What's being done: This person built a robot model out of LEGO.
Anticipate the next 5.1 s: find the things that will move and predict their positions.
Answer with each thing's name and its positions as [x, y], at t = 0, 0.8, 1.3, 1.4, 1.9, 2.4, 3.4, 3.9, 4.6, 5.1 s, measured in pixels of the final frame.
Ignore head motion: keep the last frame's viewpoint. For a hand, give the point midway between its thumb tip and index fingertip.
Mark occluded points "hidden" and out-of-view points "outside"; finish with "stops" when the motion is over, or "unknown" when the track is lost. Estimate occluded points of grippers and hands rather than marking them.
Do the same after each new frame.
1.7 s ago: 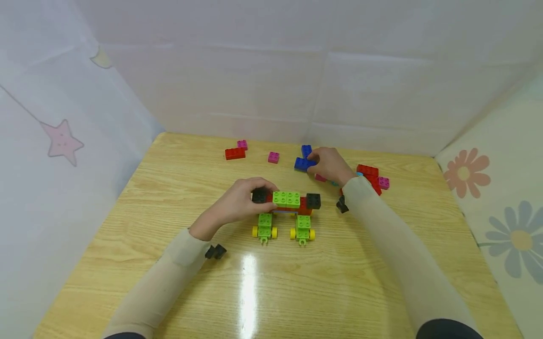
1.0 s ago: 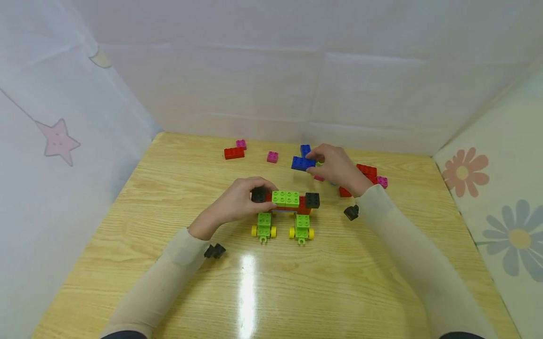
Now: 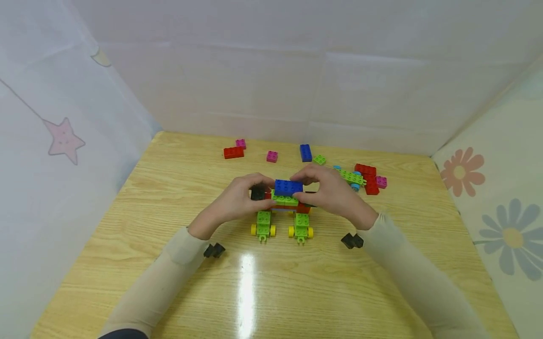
right hand: [285, 189] [285, 193] [285, 194] [284, 194] [285, 195] [285, 196] [283, 196] [284, 195] [294, 174] [296, 161]

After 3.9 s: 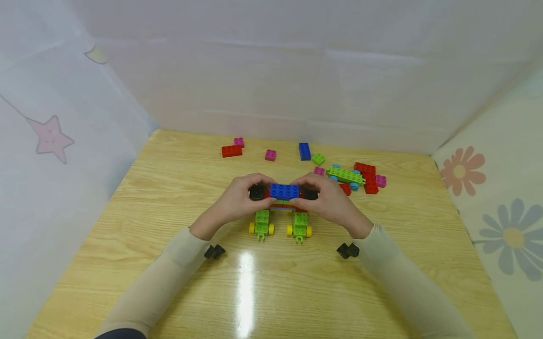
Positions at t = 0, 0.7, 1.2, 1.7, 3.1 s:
right hand: [283, 194] [292, 173] [295, 161] [298, 152] [298, 155]

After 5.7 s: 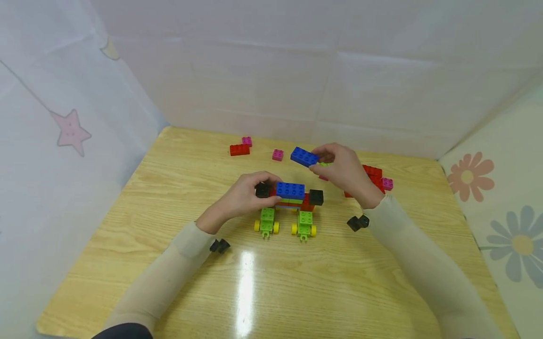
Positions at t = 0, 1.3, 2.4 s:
blue 2x4 brick: [305, 157] [293, 183] [292, 185]
right hand: [304, 161] [295, 185] [294, 185]

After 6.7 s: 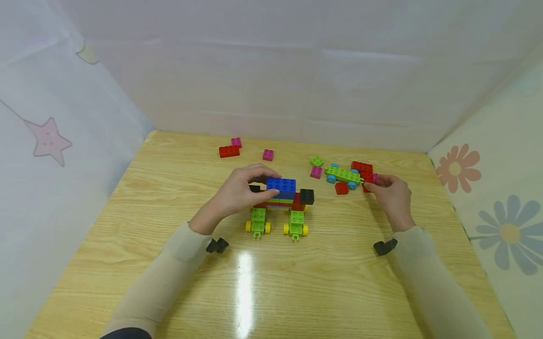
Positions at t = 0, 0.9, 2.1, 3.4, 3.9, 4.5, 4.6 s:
red 2x4 brick: [368, 182] [369, 181] [358, 169] [305, 177] [299, 179] stops
right hand: [365, 179] [364, 188] [354, 174] [305, 178] [298, 180] stops

